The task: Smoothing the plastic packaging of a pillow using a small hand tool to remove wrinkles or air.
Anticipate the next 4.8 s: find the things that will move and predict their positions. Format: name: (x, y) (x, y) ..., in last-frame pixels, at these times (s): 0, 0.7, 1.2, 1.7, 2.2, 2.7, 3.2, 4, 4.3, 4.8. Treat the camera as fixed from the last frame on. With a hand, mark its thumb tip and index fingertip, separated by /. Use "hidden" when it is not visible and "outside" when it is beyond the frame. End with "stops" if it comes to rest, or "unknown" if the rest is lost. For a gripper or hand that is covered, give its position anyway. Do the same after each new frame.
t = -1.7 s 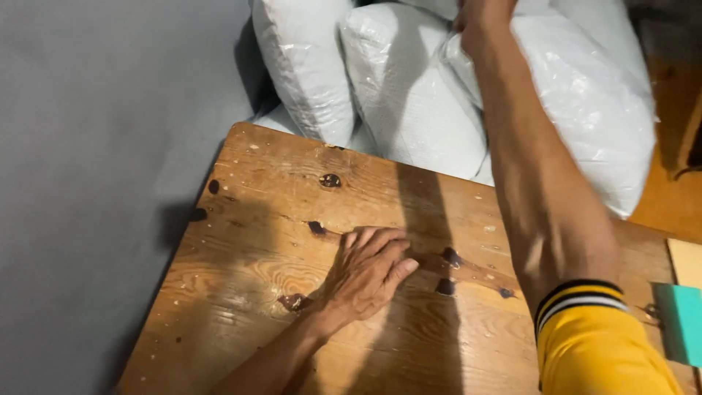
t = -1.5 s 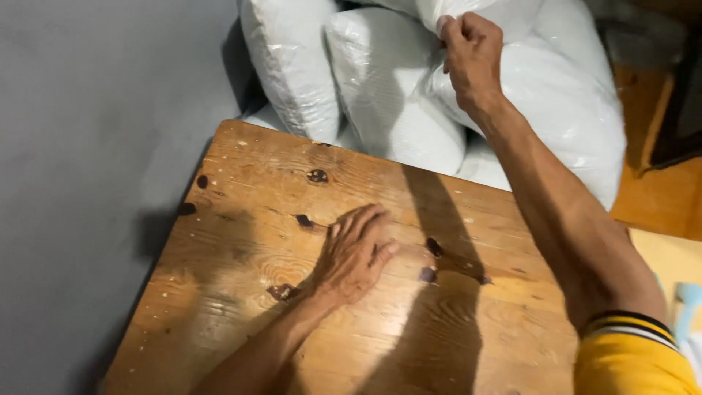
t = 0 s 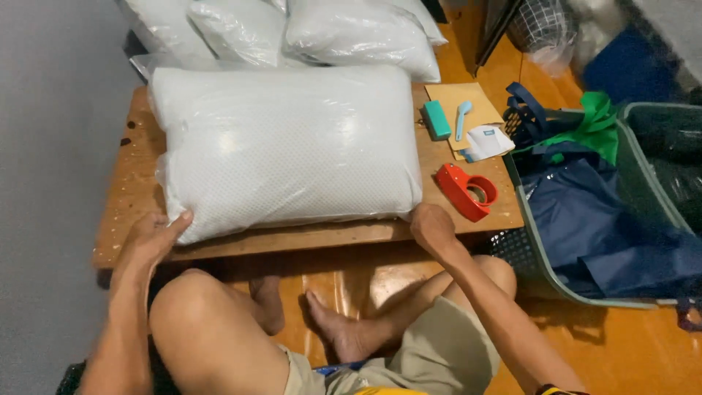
white pillow in clear plastic: (287, 148) (289, 163) (282, 146) (279, 147) (293, 149) (300, 152) (289, 156) (292, 144) (285, 152) (285, 150)
teal scrub brush: (437, 120) (437, 120) (437, 120) (437, 120) (437, 120) (426, 101) (246, 90) (246, 116) (386, 71) (391, 75)
red tape dispenser: (466, 191) (466, 191) (466, 191) (462, 183) (478, 158) (487, 171) stops
left hand: (190, 212)/(167, 222) (183, 212)/(160, 188) (230, 145)/(176, 123) (225, 157)/(173, 134) (229, 149)/(171, 104) (284, 177)/(252, 123) (293, 202)/(253, 144) (294, 198)/(255, 143) (293, 198)/(256, 140) (291, 193)/(255, 138)
right hand: (425, 223)/(420, 229) (445, 216)/(439, 214) (402, 162)/(411, 139) (459, 203)/(472, 188) (467, 166)/(484, 156) (431, 116)/(436, 106) (270, 105)/(265, 99) (282, 132)/(263, 105) (383, 86)/(383, 71) (390, 86)/(395, 79)

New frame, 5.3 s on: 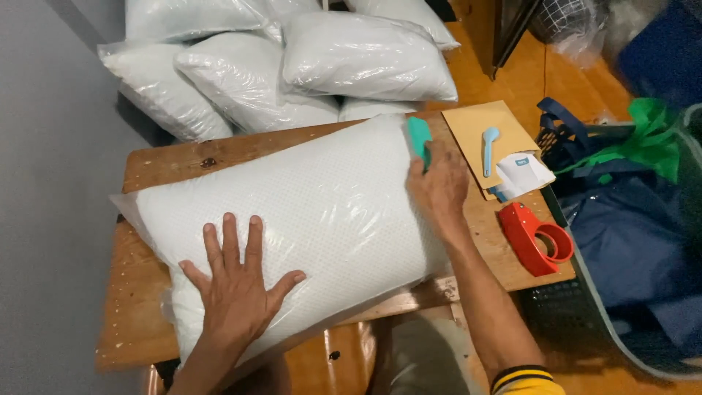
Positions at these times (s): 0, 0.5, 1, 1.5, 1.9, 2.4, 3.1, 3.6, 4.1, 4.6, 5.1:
white pillow in clear plastic: (294, 230) (303, 231) (293, 235) (303, 236) (303, 236) (305, 229) (299, 231) (299, 231) (309, 227) (301, 235) (313, 224)
teal scrub brush: (418, 140) (276, 214) (413, 122) (235, 167) (418, 145) (282, 231) (410, 162) (433, 178) (315, 243) (442, 198) (325, 258)
left hand: (300, 274)/(252, 220) (297, 271)/(249, 219) (300, 280)/(254, 226) (305, 280)/(256, 227) (291, 257)/(253, 211) (291, 254)/(251, 201) (289, 250)/(244, 198) (288, 244)/(245, 194) (297, 273)/(242, 197) (299, 278)/(246, 195) (292, 285)/(241, 194)
right hand: (410, 163)/(419, 145) (302, 235)/(298, 206) (420, 128)/(417, 125) (256, 176)/(261, 173) (412, 168)/(419, 149) (313, 242)/(299, 219) (409, 198)/(423, 166) (427, 200)/(436, 178) (334, 274)/(332, 239) (449, 206)/(449, 192) (340, 285)/(334, 258)

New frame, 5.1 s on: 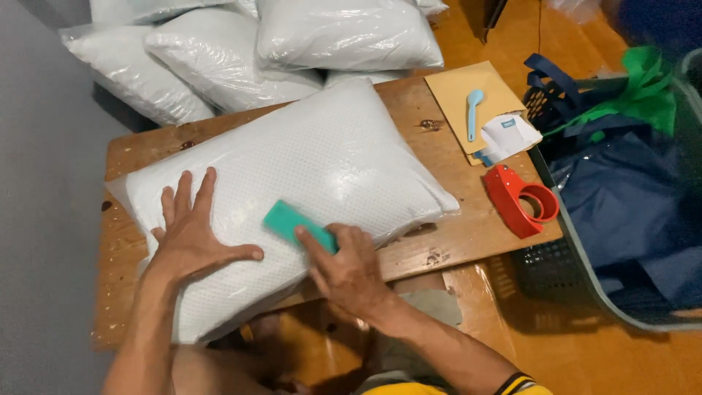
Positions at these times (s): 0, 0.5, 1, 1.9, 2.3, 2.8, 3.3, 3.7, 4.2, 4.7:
teal scrub brush: (296, 227) (438, 140) (451, 182) (322, 250) (463, 157) (391, 179) (304, 189) (420, 138) (363, 167) (302, 178)
left hand: (265, 256)/(209, 168) (269, 257)/(213, 169) (266, 262)/(211, 169) (260, 265)/(209, 167) (261, 266)/(208, 167) (264, 268)/(210, 169) (215, 232)/(134, 213) (230, 230)/(162, 241) (162, 240)/(168, 252) (118, 240)/(165, 253)
right hand: (316, 255)/(304, 227) (447, 159)/(441, 142) (435, 214)/(453, 180) (337, 273)/(321, 252) (463, 179)/(474, 144) (382, 206)/(411, 172) (320, 217)/(314, 189) (414, 170)/(433, 140) (361, 208)/(370, 170) (323, 223)/(308, 194)

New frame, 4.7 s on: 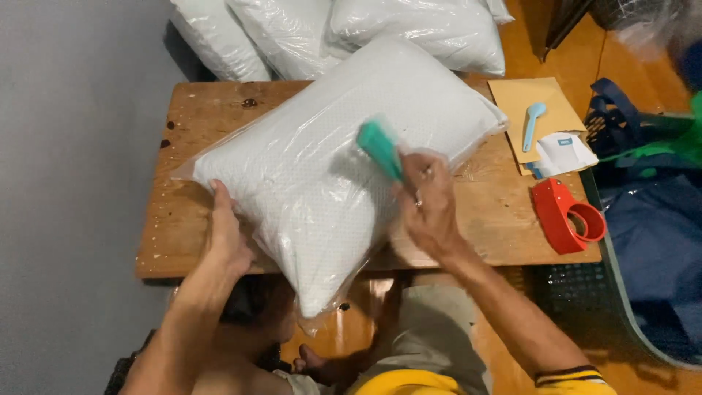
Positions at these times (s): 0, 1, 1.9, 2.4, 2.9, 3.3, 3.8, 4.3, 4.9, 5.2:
white pillow in clear plastic: (346, 162) (346, 166) (352, 174) (354, 177) (356, 167) (351, 167) (360, 158) (355, 159) (349, 157) (356, 150)
teal scrub brush: (380, 149) (276, 255) (316, 152) (313, 115) (285, 263) (305, 274) (289, 289) (311, 273) (449, 171) (330, 319)
left hand: (207, 173)/(229, 198) (194, 147)/(220, 152) (199, 164)/(228, 148) (198, 174)/(226, 151) (182, 155)/(208, 138) (220, 133)/(215, 164) (214, 126)/(217, 149) (212, 132)/(200, 164) (323, 174)/(306, 132) (293, 158)/(277, 121)
right hand: (390, 196)/(381, 166) (314, 251)/(284, 233) (346, 181)/(337, 143) (338, 136)/(329, 107) (326, 246)/(284, 213) (337, 273)/(304, 252) (302, 290)/(290, 276) (359, 268)/(315, 251) (433, 198)/(453, 172) (350, 328)/(338, 302)

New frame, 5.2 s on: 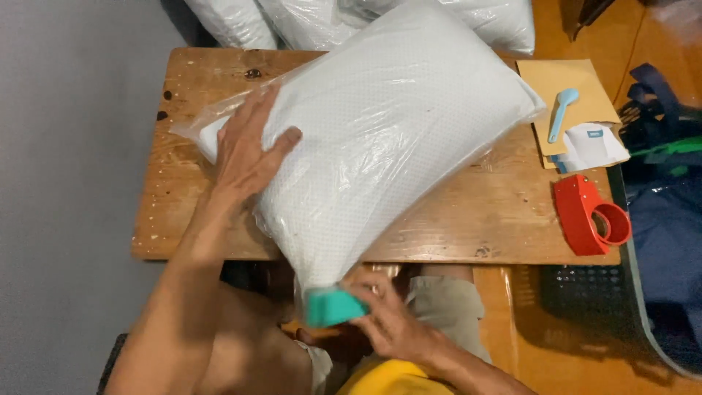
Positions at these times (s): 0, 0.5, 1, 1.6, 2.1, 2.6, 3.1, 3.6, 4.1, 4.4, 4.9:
white pillow in clear plastic: (371, 126) (346, 146) (352, 114) (354, 111) (348, 107) (351, 107) (348, 112) (346, 111) (346, 107) (333, 114) (336, 119)
teal scrub brush: (333, 306) (435, 97) (391, 272) (392, 289) (390, 287) (411, 246) (427, 196) (526, 100) (382, 302) (483, 132) (482, 153)
left hand: (301, 133)/(283, 88) (315, 239)/(282, 242) (382, 178)/(366, 202) (380, 165)/(366, 204) (306, 147)/(337, 163) (369, 173)/(359, 201) (396, 206)/(395, 217) (381, 217)/(371, 227) (372, 214)/(360, 218) (356, 214)/(331, 222) (306, 150)/(262, 153)
right hand: (354, 317)/(342, 289) (445, 124)/(455, 98) (425, 256)/(411, 228) (423, 283)/(398, 261) (401, 286)/(393, 274) (427, 248)/(419, 219) (430, 220)/(438, 186) (505, 131)/(526, 109) (401, 307)/(403, 280) (469, 158)/(494, 138) (498, 148)/(477, 131)

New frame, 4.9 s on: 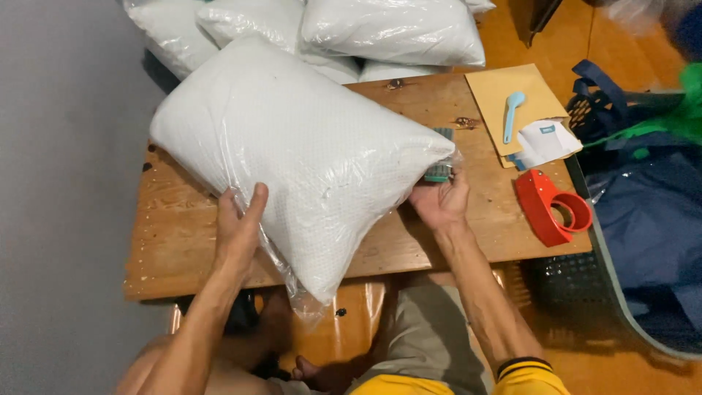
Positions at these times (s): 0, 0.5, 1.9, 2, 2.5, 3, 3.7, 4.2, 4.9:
white pillow in clear plastic: (294, 151) (319, 163) (260, 167) (257, 167) (258, 166) (257, 163) (265, 159) (258, 160) (265, 156)
teal scrub brush: (439, 165) (430, 271) (321, 169) (332, 161) (327, 165) (348, 130) (330, 131) (324, 123) (312, 176)
left hand: (262, 182)/(230, 190) (246, 174)/(270, 166) (100, 258)/(142, 225) (94, 261)/(144, 232) (188, 201)/(190, 229) (215, 193)/(191, 226) (233, 197)/(206, 226) (217, 188)/(211, 228) (194, 167)/(191, 200)
right hand: (452, 158)/(431, 145) (412, 322)/(369, 245) (297, 193)/(324, 171) (308, 191)/(332, 163) (332, 195)/(334, 160) (353, 162)/(354, 127) (344, 160)/(336, 123) (341, 160)/(328, 122) (343, 213)/(318, 182)

